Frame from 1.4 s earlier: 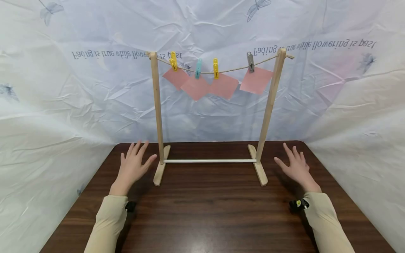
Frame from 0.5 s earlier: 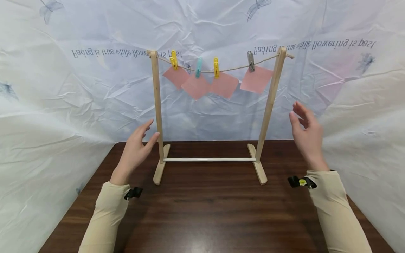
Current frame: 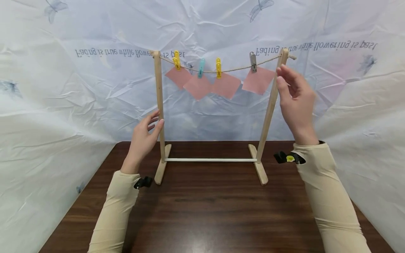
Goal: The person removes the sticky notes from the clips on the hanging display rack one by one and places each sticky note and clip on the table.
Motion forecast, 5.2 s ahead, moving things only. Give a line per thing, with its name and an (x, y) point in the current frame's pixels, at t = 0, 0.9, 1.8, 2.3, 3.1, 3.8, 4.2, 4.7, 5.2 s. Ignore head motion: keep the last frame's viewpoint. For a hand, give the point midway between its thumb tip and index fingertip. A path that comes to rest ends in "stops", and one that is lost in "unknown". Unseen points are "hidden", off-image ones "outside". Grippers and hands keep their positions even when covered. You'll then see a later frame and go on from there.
pink sticky note: (179, 77) (179, 77) (179, 77) (179, 77) (179, 79) (175, 80) (175, 80) (173, 81) (170, 82)
left hand: (161, 115) (175, 98) (177, 89) (180, 84) (181, 90) (173, 93) (172, 94) (170, 95) (168, 96)
right hand: (282, 71) (215, 39) (178, 43) (174, 49) (171, 53) (179, 51) (179, 51) (179, 48) (180, 44)

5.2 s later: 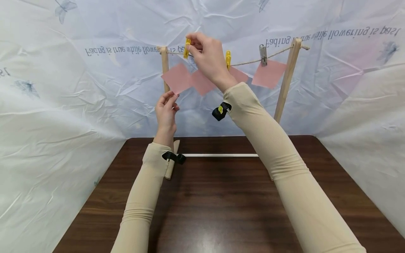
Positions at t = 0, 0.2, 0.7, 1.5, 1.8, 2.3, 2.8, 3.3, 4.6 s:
pink sticky note: (177, 79) (177, 79) (177, 81) (169, 83) (165, 84) (153, 87) (142, 93) (141, 107) (145, 137)
yellow clothespin: (187, 49) (187, 49) (188, 47) (206, 49) (221, 53) (255, 55) (295, 63) (318, 96) (313, 140)
left hand: (175, 92) (175, 92) (174, 94) (166, 96) (158, 96) (146, 99) (135, 104) (132, 116) (136, 145)
right hand: (187, 39) (187, 40) (188, 39) (205, 42) (220, 45) (254, 47) (294, 59) (319, 90) (317, 135)

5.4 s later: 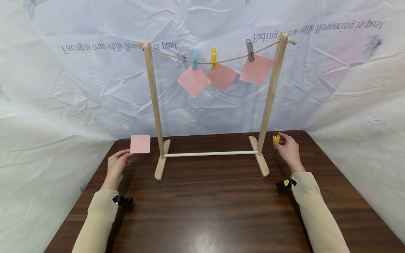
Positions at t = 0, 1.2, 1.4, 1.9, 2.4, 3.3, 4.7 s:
pink sticky note: (140, 144) (146, 149) (147, 150) (148, 152) (148, 155) stops
yellow clothespin: (276, 141) (267, 144) stops
left hand: (129, 152) (135, 156) (136, 156) (135, 158) (135, 158) (133, 157) (147, 121)
right hand: (280, 138) (272, 144) (272, 144) (272, 145) (273, 144) (276, 144) (303, 94)

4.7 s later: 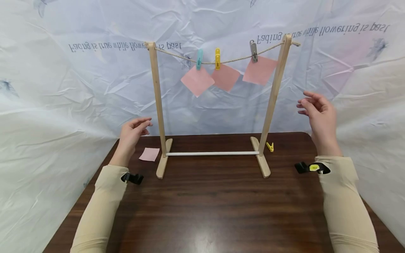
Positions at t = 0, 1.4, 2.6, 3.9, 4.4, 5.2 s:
left hand: (150, 120) (178, 106) (190, 96) (200, 100) (198, 99) (193, 96)
right hand: (306, 95) (255, 55) (216, 25) (199, 47) (200, 49) (200, 50)

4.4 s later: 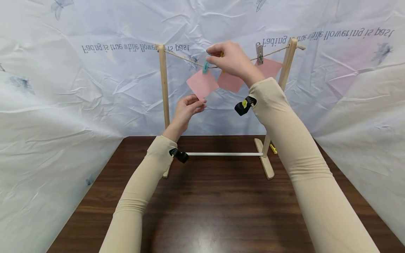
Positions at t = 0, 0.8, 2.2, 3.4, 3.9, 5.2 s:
pink sticky note: (202, 84) (201, 83) (199, 88) (150, 97) (136, 114) (142, 145)
teal clothespin: (207, 65) (207, 64) (213, 49) (284, 74) (303, 98) (294, 138)
left hand: (205, 99) (200, 96) (193, 98) (144, 109) (129, 125) (130, 143)
right hand: (207, 52) (208, 53) (218, 37) (286, 67) (304, 88) (297, 135)

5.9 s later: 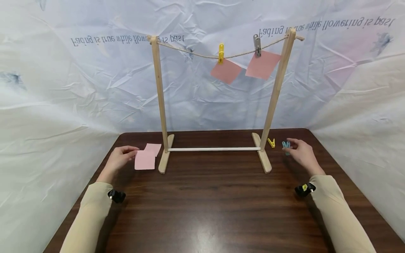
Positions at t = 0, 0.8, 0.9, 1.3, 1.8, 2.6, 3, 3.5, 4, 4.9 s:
teal clothespin: (286, 148) (281, 153) (280, 154) (276, 154) stops
left hand: (136, 151) (143, 160) (142, 160) (141, 160) (141, 160) (141, 160) (140, 159) (138, 158) (137, 155) (138, 138)
right hand: (288, 143) (284, 150) (283, 151) (279, 151) (278, 151) (279, 152) (279, 151) (282, 150) (283, 150) (294, 130)

